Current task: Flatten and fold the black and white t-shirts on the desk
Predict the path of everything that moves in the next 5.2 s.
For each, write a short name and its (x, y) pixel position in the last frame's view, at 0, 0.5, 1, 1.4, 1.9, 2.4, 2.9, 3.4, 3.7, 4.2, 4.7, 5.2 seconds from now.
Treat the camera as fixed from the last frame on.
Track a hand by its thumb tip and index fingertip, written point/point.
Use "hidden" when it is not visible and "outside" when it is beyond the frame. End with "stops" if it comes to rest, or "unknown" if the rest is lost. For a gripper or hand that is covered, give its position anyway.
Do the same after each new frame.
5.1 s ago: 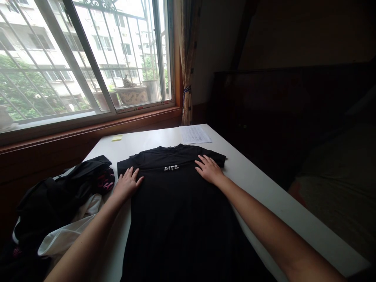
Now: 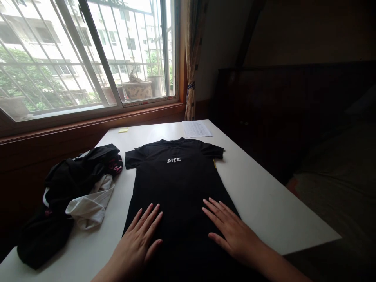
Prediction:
black t-shirt with white chest lettering: (180, 201) (179, 200) (179, 198) (179, 196) (179, 192) (179, 192) (178, 191) (178, 189) stops
left hand: (160, 238)/(165, 214) (152, 245)/(157, 220) (177, 253)/(184, 227) (177, 261)/(183, 230) (163, 180)/(165, 169) (158, 156)/(158, 151) (155, 149)/(153, 146) (166, 148)/(169, 146) (167, 147)/(167, 144) (161, 143)/(161, 140) (147, 143)/(145, 144) (140, 143)/(138, 144)
right hand: (211, 236)/(202, 209) (223, 238)/(215, 209) (187, 216)/(181, 193) (202, 180)/(201, 167) (186, 165)/(187, 156) (183, 152)/(186, 146) (183, 147)/(185, 143) (177, 146)/(176, 144) (180, 144)/(180, 145) (184, 142)/(182, 141) (188, 143)/(187, 141) (186, 143)/(187, 140)

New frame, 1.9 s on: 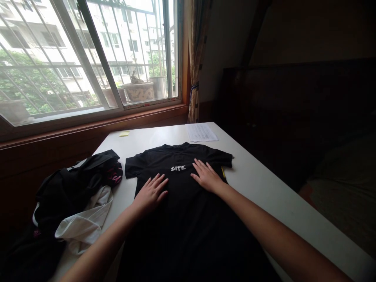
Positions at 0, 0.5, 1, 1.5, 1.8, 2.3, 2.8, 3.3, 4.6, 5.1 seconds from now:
black t-shirt with white chest lettering: (183, 206) (183, 204) (182, 202) (181, 200) stops
left hand: (166, 193)/(168, 180) (160, 164)/(160, 158) (157, 156)/(154, 151) (169, 155)/(172, 152) (170, 153)/(169, 149) (163, 149)/(163, 146) (148, 149)/(146, 150) (141, 149)/(139, 150) (162, 158)/(159, 153) (152, 155)/(149, 152)
right hand: (191, 175)/(192, 164) (187, 159)/(191, 152) (187, 153)/(189, 148) (180, 152)/(179, 150) (183, 150)/(184, 150) (188, 147)/(186, 146) (192, 148)/(191, 146) (190, 149)/(191, 145) (200, 156)/(203, 151) (196, 151)/(197, 147)

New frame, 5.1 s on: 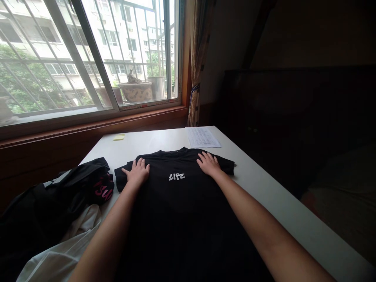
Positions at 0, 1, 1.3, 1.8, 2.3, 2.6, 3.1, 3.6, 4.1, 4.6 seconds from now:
left hand: (149, 163)/(146, 159) (152, 170)/(154, 162) (185, 201)/(188, 186) (195, 240)/(203, 217) stops
right hand: (198, 159)/(199, 154) (230, 165)/(226, 161) (224, 169)/(223, 166) (232, 170)/(226, 169) (224, 161)/(227, 162) (223, 163)/(226, 159) (227, 156)/(225, 152) (225, 150)/(226, 148) (219, 152)/(229, 149) (220, 151)/(227, 147)

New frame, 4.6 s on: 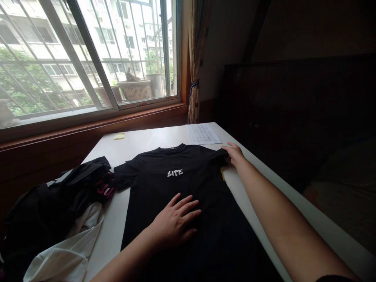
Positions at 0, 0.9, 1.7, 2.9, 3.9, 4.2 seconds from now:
right hand: (221, 147)/(227, 142) (218, 152)/(227, 138) (225, 151)/(223, 147) (208, 154)/(210, 150) (224, 158)/(226, 153) (225, 163)/(227, 161)

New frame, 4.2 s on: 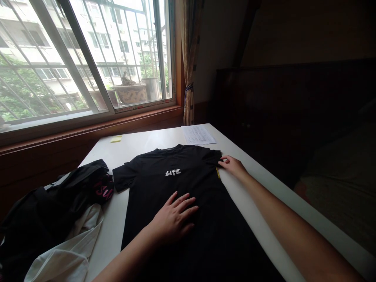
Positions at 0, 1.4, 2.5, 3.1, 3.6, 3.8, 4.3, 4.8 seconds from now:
left hand: (193, 228)/(200, 209) (177, 194)/(176, 181) (133, 166)/(126, 162) stops
right hand: (220, 162)/(221, 160) (205, 158)/(204, 153) (220, 158)/(224, 153) (215, 152)/(220, 152) (219, 145)/(221, 138) (208, 153)/(204, 145) (207, 170)/(202, 162) (209, 170)/(205, 169)

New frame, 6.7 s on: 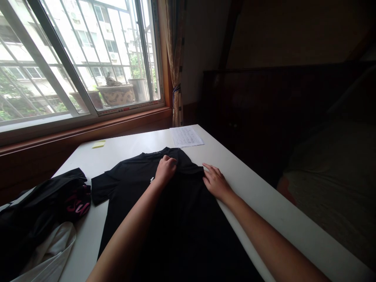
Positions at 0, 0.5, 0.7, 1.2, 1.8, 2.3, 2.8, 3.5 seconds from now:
left hand: (175, 165)/(177, 162) (184, 167)/(182, 160) (181, 164)/(179, 157) (185, 167)/(184, 159) (146, 175)/(149, 167) (106, 179)/(103, 173) (105, 174)/(94, 168) (104, 169)/(101, 155)

